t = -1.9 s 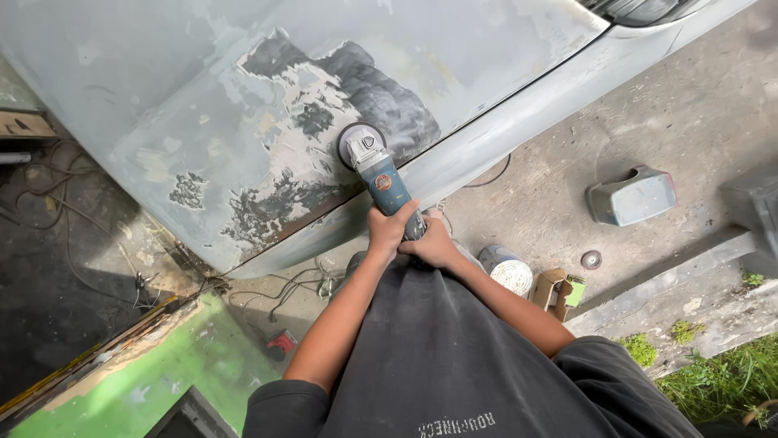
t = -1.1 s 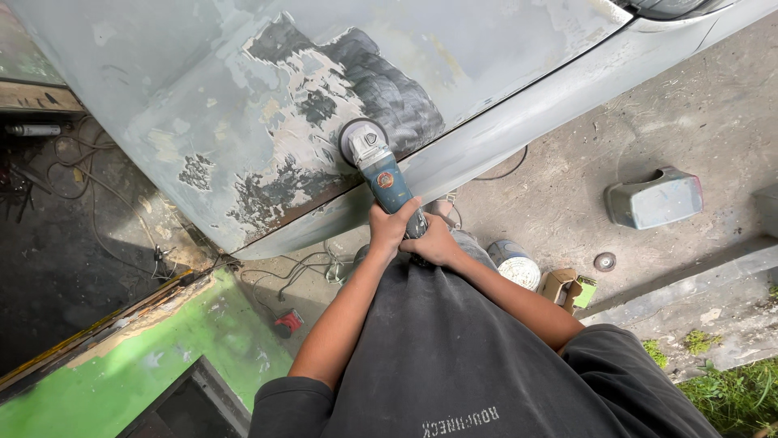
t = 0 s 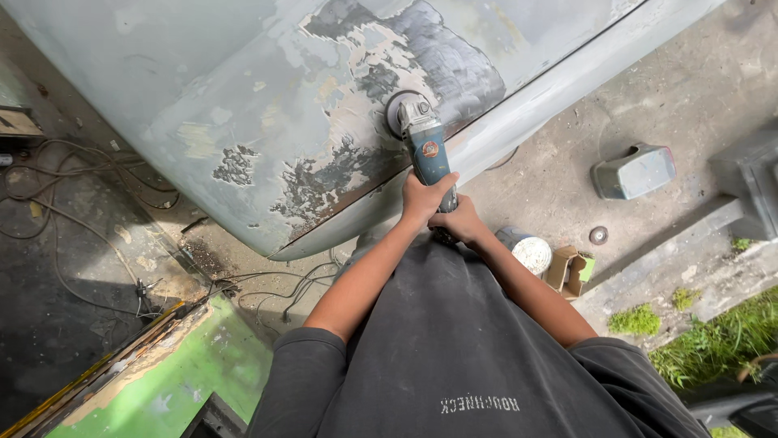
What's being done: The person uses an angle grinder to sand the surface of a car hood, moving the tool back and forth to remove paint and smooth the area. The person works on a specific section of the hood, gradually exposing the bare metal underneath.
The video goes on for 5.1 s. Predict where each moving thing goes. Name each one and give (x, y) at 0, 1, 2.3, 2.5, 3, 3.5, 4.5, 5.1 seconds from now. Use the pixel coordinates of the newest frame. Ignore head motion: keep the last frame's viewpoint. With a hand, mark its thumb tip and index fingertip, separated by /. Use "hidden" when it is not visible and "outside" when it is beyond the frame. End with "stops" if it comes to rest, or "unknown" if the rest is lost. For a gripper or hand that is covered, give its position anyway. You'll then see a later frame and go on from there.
blue and silver angle grinder: (425, 141) (438, 145) (433, 155) (442, 153) (435, 158) (446, 155) (439, 166) (433, 173)
left hand: (459, 174)/(433, 175) (482, 161)/(459, 166) (482, 167)/(456, 173) (487, 169)/(460, 174) (486, 170)/(460, 176) (486, 174)/(460, 176) (477, 194)/(450, 192) (471, 200)/(446, 197)
right hand: (423, 222)/(434, 215) (461, 214)/(464, 204) (466, 218)/(468, 207) (471, 217)/(473, 207) (470, 221)/(472, 210) (459, 225)/(465, 215) (437, 239)/(446, 227) (428, 249)/(436, 238)

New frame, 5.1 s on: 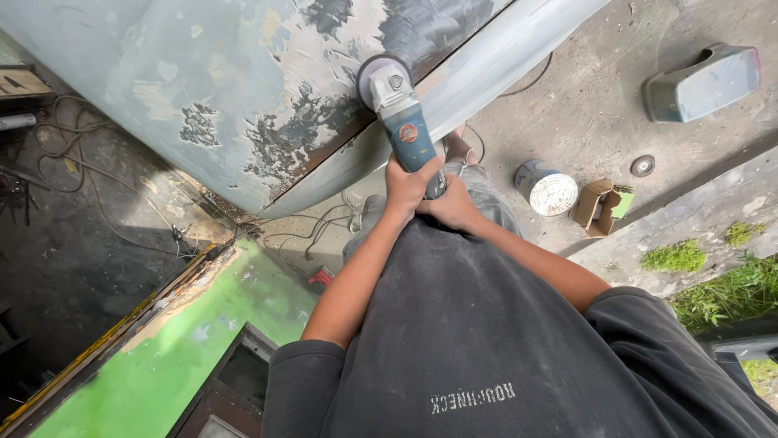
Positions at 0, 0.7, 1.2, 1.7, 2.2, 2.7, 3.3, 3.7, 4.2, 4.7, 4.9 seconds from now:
blue and silver angle grinder: (404, 124) (411, 125) (393, 133) (404, 124) (396, 123) (383, 126) (378, 123) (377, 127) (385, 127) (375, 129) (390, 126)
left hand: (444, 156)/(421, 151) (452, 157)/(428, 152) (440, 162)/(415, 159) (449, 154)/(423, 148) (447, 152)/(421, 150) (434, 154)/(410, 152) (424, 155)/(396, 147) (416, 162)/(390, 152) (421, 167)/(393, 155) (414, 162)/(387, 154) (423, 166)/(395, 155)
right hand: (402, 211)/(413, 197) (414, 206)/(428, 195) (411, 213)/(421, 199) (414, 204)/(425, 191) (415, 204)/(423, 191) (402, 202)/(412, 187) (387, 201)/(398, 188) (387, 200)/(395, 191) (380, 201)/(390, 192) (377, 205)/(387, 193) (382, 199)/(393, 190)

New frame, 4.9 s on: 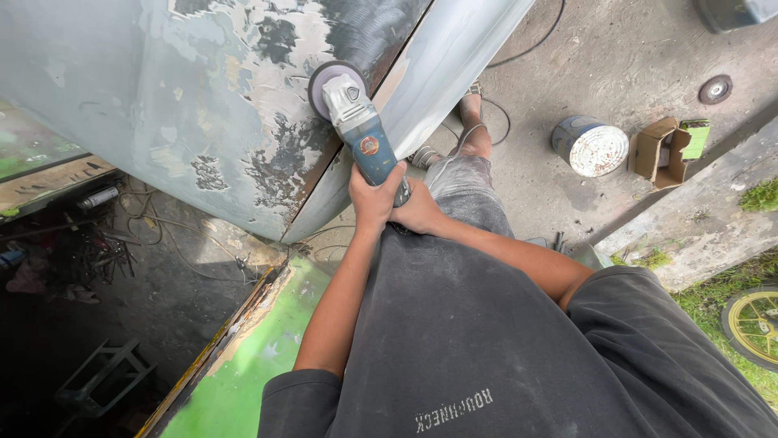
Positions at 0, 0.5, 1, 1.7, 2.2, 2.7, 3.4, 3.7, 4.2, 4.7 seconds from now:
blue and silver angle grinder: (362, 134) (355, 139) (371, 122) (377, 121) (375, 113) (385, 106) (390, 108) (362, 126) (370, 124) (366, 140)
left hand: (403, 166)/(377, 160) (399, 164)/(374, 160) (411, 153)/(385, 147) (419, 152)/(391, 149) (419, 142)/(394, 141) (428, 137)/(402, 136) (432, 143)/(403, 139) (406, 151)/(381, 146) (415, 153)/(394, 150) (416, 158)/(393, 160)
right hand: (370, 208)/(383, 196) (373, 211)/(384, 197) (375, 202)/(388, 188) (383, 200)/(395, 189) (389, 192)/(400, 180) (393, 189)/(405, 176) (395, 192)/(407, 180) (393, 200)/(402, 188) (392, 204)/(403, 187) (394, 210)/(402, 195)

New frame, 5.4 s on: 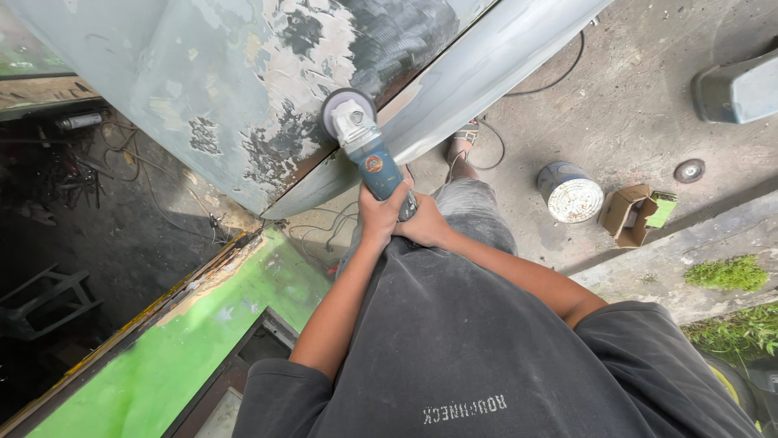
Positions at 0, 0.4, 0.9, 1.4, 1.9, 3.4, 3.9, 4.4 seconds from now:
blue and silver angle grinder: (368, 152) (367, 151) (375, 148) (371, 158) (361, 159) (354, 169) (360, 161) (351, 167)
left hand: (410, 183)/(386, 178) (414, 178)/(391, 174) (416, 180)/(393, 176) (405, 187)/(385, 182) (398, 183)/(381, 185) (386, 189)/(374, 191) stops

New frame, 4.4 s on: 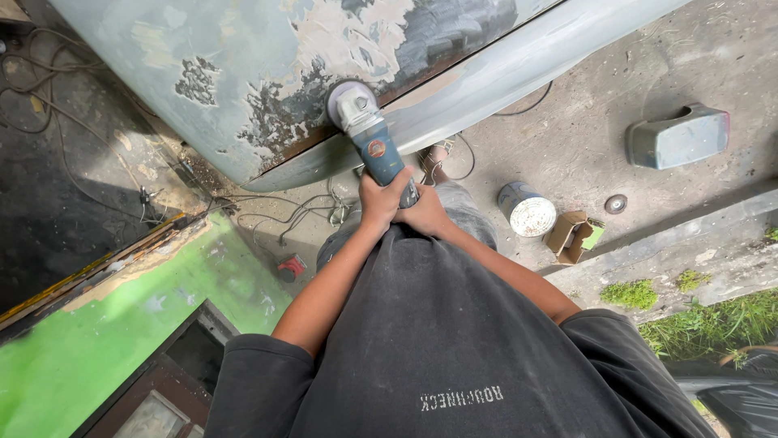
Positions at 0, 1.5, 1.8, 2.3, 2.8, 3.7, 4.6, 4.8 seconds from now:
blue and silver angle grinder: (372, 140) (365, 143) (370, 138) (359, 145) (345, 155) (321, 157) (337, 159) (326, 162)
left hand: (411, 168)/(387, 167) (401, 171)/(376, 172) (404, 169)/(380, 168) (392, 172)/(369, 173) (381, 179)/(360, 180) (351, 186)/(337, 186) (367, 188)/(347, 184) (363, 188)/(343, 187)
right hand: (389, 215)/(398, 204) (374, 222)/(385, 208) (373, 222)/(384, 207) (368, 221)/(379, 206) (365, 225)/(376, 210) (342, 226)/(355, 213) stops

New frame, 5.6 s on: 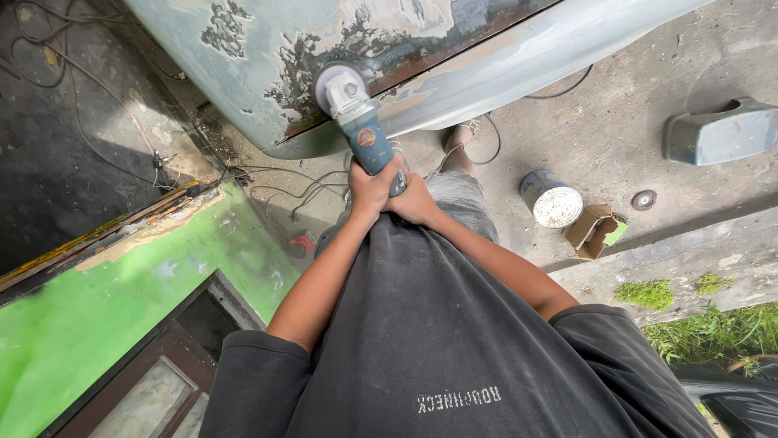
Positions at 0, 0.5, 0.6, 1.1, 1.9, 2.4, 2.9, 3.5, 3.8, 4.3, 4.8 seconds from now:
blue and silver angle grinder: (361, 128) (363, 133) (367, 130) (358, 133) (380, 124) (367, 123) (372, 122) (374, 122) (365, 120) (354, 121) (367, 126)
left hand: (402, 158)/(375, 156) (404, 162)/(380, 160) (406, 160)/(380, 157) (404, 159)/(381, 159) (420, 154)/(389, 148) (411, 153)/(382, 149) (413, 153)/(382, 147) (406, 159)/(376, 144) (395, 160)/(366, 145) (386, 162)/(359, 150) (392, 169)/(365, 156)
right hand: (375, 203)/(384, 192) (378, 203)/(386, 189) (376, 200)/(386, 188) (381, 205)/(389, 191) (386, 184)/(396, 168) (379, 195)/(389, 176) (375, 193)/(385, 180) (366, 192)/(378, 184) (349, 189)/(363, 182) (344, 197)/(358, 187) (346, 192)/(356, 184)

